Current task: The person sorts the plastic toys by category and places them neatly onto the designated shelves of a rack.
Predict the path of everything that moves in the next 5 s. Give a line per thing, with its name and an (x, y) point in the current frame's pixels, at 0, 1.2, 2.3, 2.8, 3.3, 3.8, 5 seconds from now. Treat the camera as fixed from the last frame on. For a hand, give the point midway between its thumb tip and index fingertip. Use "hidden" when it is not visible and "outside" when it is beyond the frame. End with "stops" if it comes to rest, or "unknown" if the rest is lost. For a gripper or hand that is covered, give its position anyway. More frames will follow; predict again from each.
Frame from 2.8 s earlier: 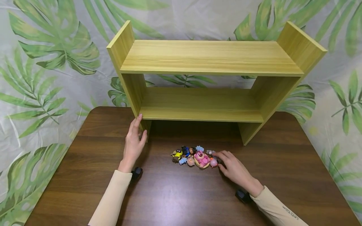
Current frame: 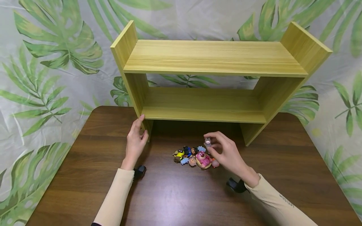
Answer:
small gray rabbit figurine: (208, 143) (193, 126) (174, 116) (167, 112) (161, 108) (157, 105) (156, 106)
right hand: (208, 143) (194, 126) (175, 117) (168, 112) (161, 108) (158, 105) (165, 103)

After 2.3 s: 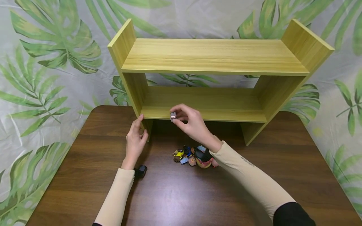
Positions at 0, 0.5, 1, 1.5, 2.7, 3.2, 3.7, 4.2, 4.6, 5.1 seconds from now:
small gray rabbit figurine: (174, 116) (166, 112) (160, 108) (157, 105) stops
right hand: (174, 116) (167, 112) (161, 107) (157, 104) (164, 103) (178, 104) (192, 108) (203, 114) (209, 124) (213, 134)

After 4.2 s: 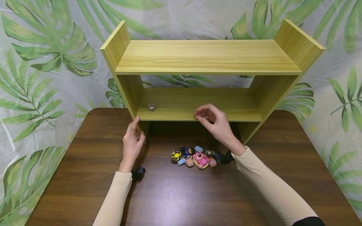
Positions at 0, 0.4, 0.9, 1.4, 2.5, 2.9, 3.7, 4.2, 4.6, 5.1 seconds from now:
small gray rabbit figurine: (209, 153) (209, 153) (209, 153) (209, 153) (209, 152) (208, 152) (208, 146) (207, 144) (204, 140) (200, 135)
right hand: (199, 115) (205, 124) (209, 135) (213, 142) (209, 150) (209, 151) (208, 146) (208, 143) (206, 140) (201, 136)

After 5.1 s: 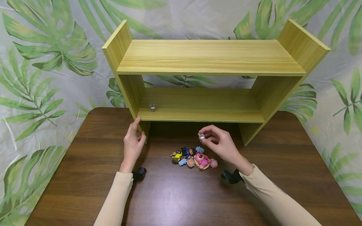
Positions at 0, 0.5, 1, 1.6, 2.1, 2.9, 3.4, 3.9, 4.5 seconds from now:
small gray rabbit figurine: (201, 136) (195, 131) (189, 124) (184, 117) (179, 112) (174, 107) (172, 106) stops
right hand: (202, 137) (196, 131) (190, 125) (185, 117) (180, 112) (175, 107) stops

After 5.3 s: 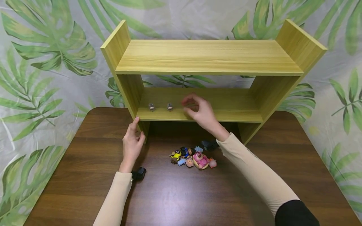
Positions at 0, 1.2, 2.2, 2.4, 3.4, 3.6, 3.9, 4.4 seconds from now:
right hand: (185, 106) (202, 125) (209, 148) (210, 152) (211, 159) (211, 160) (212, 160) (214, 155)

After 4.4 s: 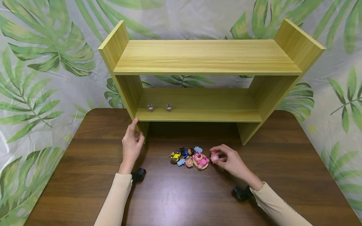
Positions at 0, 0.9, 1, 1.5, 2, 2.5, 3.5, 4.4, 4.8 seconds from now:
small round pink figurine: (214, 158) (213, 148) (212, 147) (208, 140) (205, 134) (203, 128) (197, 116) (191, 109) (190, 108)
right hand: (214, 155) (212, 146) (212, 144) (209, 138) (206, 132) (204, 127) (197, 115) (192, 108) (190, 106)

